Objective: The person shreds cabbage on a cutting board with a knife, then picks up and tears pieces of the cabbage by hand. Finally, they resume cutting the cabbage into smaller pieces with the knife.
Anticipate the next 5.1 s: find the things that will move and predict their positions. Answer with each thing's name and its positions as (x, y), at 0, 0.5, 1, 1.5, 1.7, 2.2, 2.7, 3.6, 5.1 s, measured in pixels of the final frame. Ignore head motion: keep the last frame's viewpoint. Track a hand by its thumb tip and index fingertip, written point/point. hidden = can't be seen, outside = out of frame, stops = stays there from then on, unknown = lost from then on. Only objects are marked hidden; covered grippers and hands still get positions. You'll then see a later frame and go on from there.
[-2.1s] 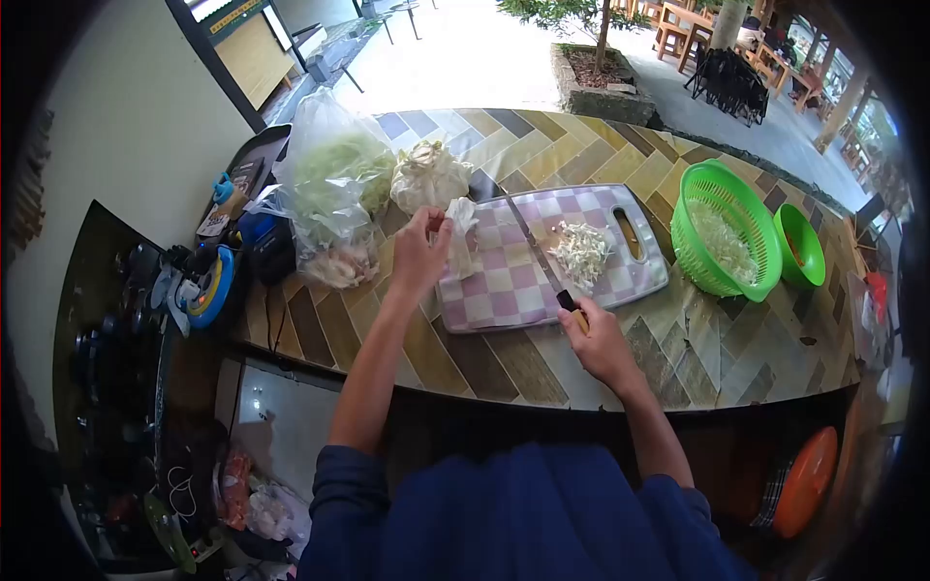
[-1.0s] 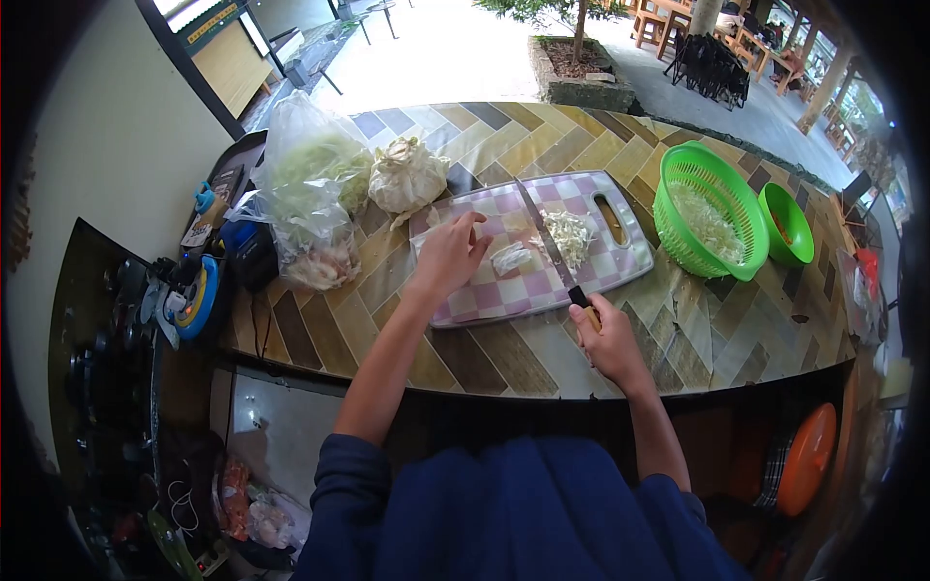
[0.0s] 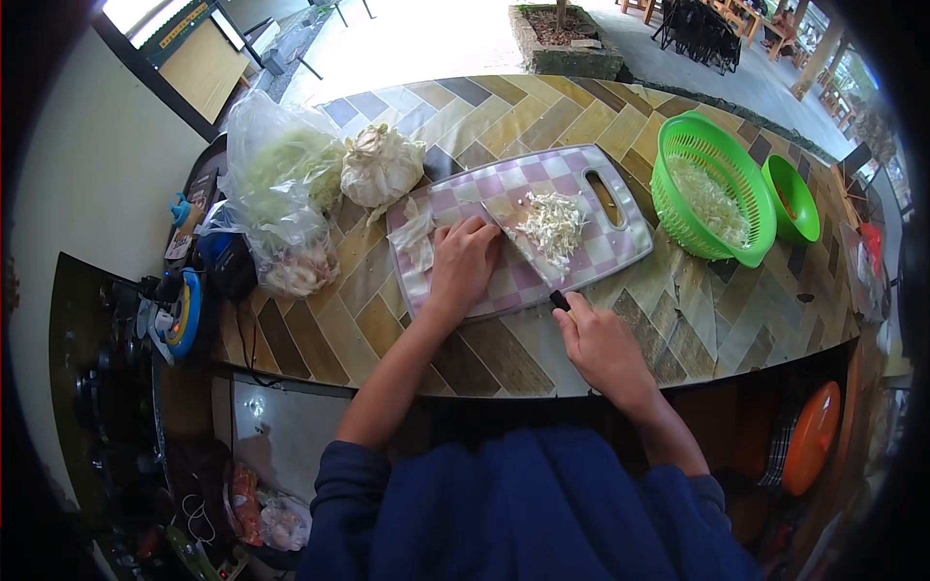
kitchen knife with black and wood handle: (530, 263) (523, 250) (528, 261) (519, 255) (531, 266) (524, 267) (531, 261) (503, 249) (516, 269)
left hand: (495, 244)/(497, 236) (498, 237)/(495, 233) (503, 254)/(501, 241) (501, 257)/(502, 238) (500, 259)/(501, 242) (497, 260)/(500, 240) (488, 250)/(495, 238) (483, 249)/(489, 240) (479, 256)/(488, 246)
right hand: (558, 313)/(571, 308) (547, 292)/(559, 294) (551, 306)/(559, 307) (536, 297)/(551, 302) (551, 308)/(566, 311) (545, 311)/(560, 313) (550, 306)/(566, 305) (522, 299)/(540, 300) (539, 313)/(551, 317)

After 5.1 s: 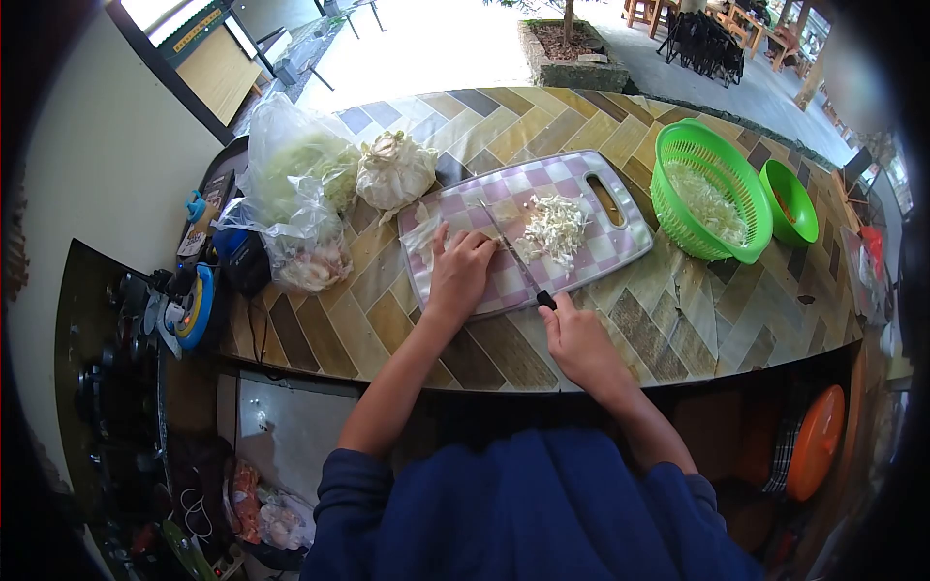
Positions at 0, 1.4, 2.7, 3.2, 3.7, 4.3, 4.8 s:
kitchen knife with black and wood handle: (522, 266) (505, 252) (514, 262) (509, 263) (500, 249) (505, 264) (497, 251)
left hand: (487, 255)/(495, 246) (490, 262)/(494, 247) (482, 266)/(490, 248) (481, 268)/(488, 251) stops
right hand: (543, 308)/(555, 313) (525, 296)/(540, 297) (539, 303)/(555, 302) (541, 314)/(534, 281) (529, 301)/(519, 269) (533, 318)/(523, 283) (523, 299)/(511, 263)

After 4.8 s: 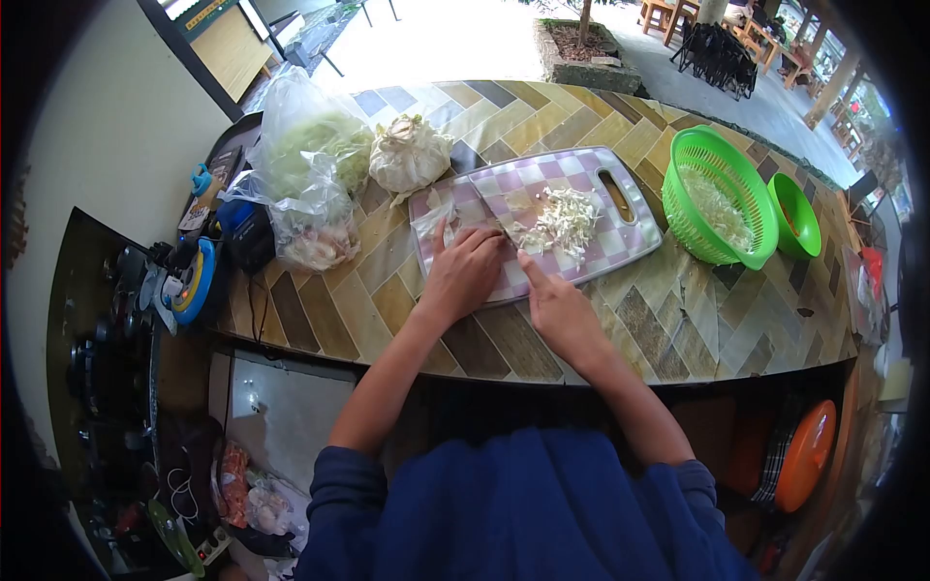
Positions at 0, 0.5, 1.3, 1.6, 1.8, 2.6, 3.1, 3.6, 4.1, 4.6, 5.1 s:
kitchen knife with black and wood handle: (510, 240) (519, 248) (518, 242) (515, 251) (511, 247) (513, 251) (519, 255) (585, 225) (567, 232) (539, 240) (559, 238)
pale cabbage leaf piece: hidden hidden hidden hidden hidden hidden hidden (437, 230) (437, 230) (449, 223) (462, 215)
left hand: (494, 262)/(500, 241) (492, 263)/(500, 241) (489, 263)/(498, 242) (488, 264)/(498, 242) (486, 264)/(496, 240) (490, 265)/(496, 245) (498, 268)/(498, 245) (547, 226)/(550, 206) (541, 296)/(537, 254) (499, 261)/(495, 228) (479, 221)/(470, 200)
right hand: (533, 289)/(524, 252) (546, 297)/(540, 265) (548, 293)/(541, 260) (547, 303)/(538, 271) (540, 299)/(532, 265) (548, 306)/(537, 271) (549, 307)/(535, 270) (608, 279)/(605, 244) (593, 284)/(588, 252) (571, 290)/(565, 256) (589, 295)/(585, 260)

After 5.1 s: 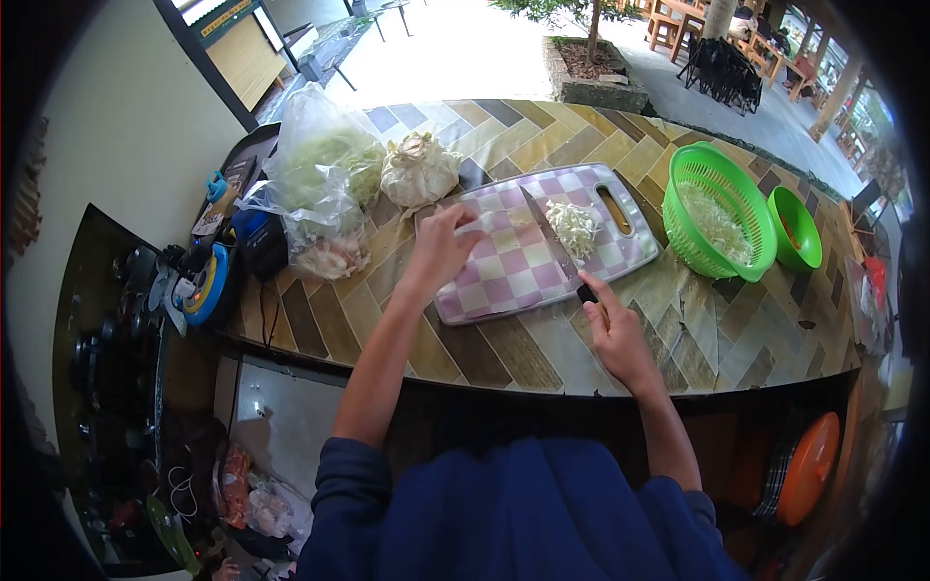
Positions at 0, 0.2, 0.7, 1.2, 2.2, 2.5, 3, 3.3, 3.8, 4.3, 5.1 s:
kitchen knife with black and wood handle: (559, 253) (566, 252) (553, 263) (542, 243) (538, 241) (545, 252) (541, 256) (541, 234) (541, 257) (538, 239) (541, 238)
pale cabbage leaf piece: (468, 229) (519, 242) (530, 239) stops
left hand: (484, 236)/(476, 216) (519, 252)/(513, 234) (527, 252)/(529, 247) (526, 255)/(528, 249) (524, 256)/(528, 248) (524, 258)/(528, 249) (523, 255)/(528, 248) (523, 255)/(527, 250) (524, 255)/(527, 247) (527, 252)/(526, 246) (525, 260)/(528, 248)
right hand: (588, 307)/(584, 274) (593, 306)/(590, 272) (576, 316)/(574, 282) (558, 294)/(555, 260) (554, 288)/(548, 250) (564, 302)/(560, 266) (558, 308)/(551, 266) (556, 274)/(551, 241) (561, 312)/(554, 272) (555, 286)/(548, 248) (552, 284)/(549, 250)

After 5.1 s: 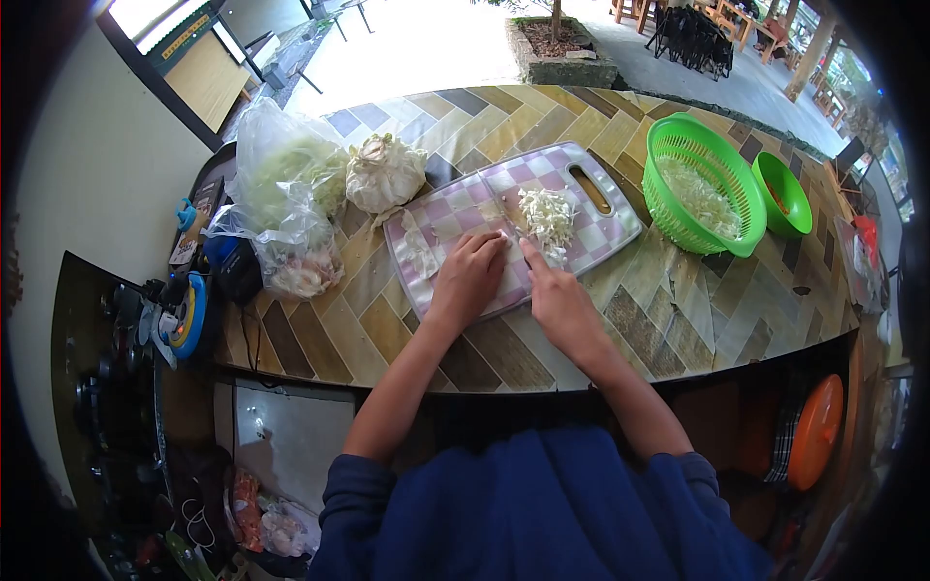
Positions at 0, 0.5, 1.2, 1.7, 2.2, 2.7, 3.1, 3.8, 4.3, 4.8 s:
kitchen knife with black and wood handle: (516, 231) (519, 254) (517, 250) (508, 241) (519, 255) (510, 239) (515, 247) (511, 233) (504, 248) (522, 249)
right hand: (532, 279)/(526, 242) (539, 304)/(532, 264) (538, 298)/(531, 258) (531, 295)/(521, 250) (544, 309)/(536, 268) (535, 289)/(522, 248) (541, 302)/(531, 263) (537, 284)/(527, 245) (540, 305)/(520, 260) (551, 307)/(533, 263)

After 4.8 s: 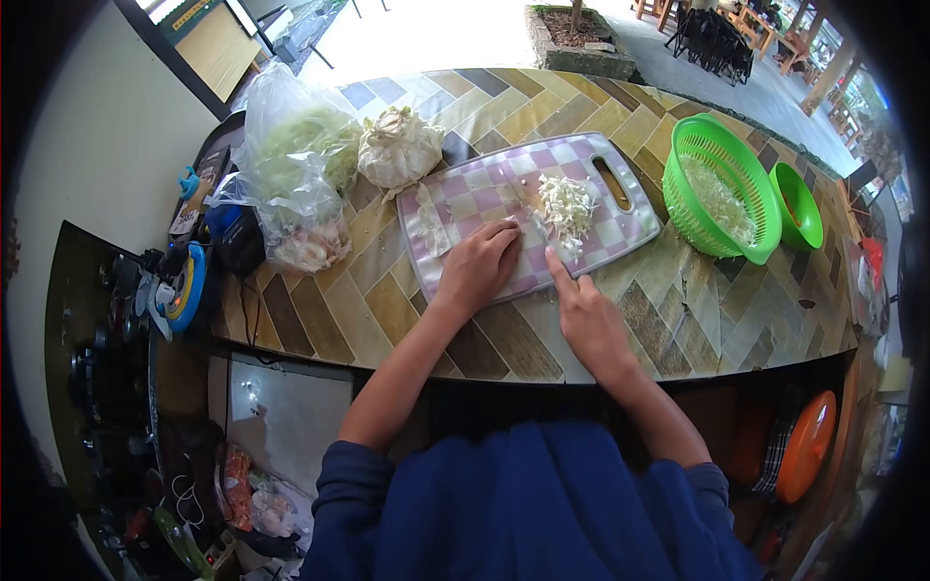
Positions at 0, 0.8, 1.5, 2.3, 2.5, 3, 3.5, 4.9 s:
kitchen knife with black and wood handle: (541, 235) (521, 229) (531, 243) (528, 242) (515, 227) (531, 246) (518, 229) (541, 225)
right hand: (565, 297)/(550, 251) (543, 292)/(534, 243) (559, 297)/(547, 255) (557, 300)/(543, 255) (546, 290)/(530, 243) (548, 300)/(544, 257) (545, 292)/(533, 240) (558, 276)/(549, 233)

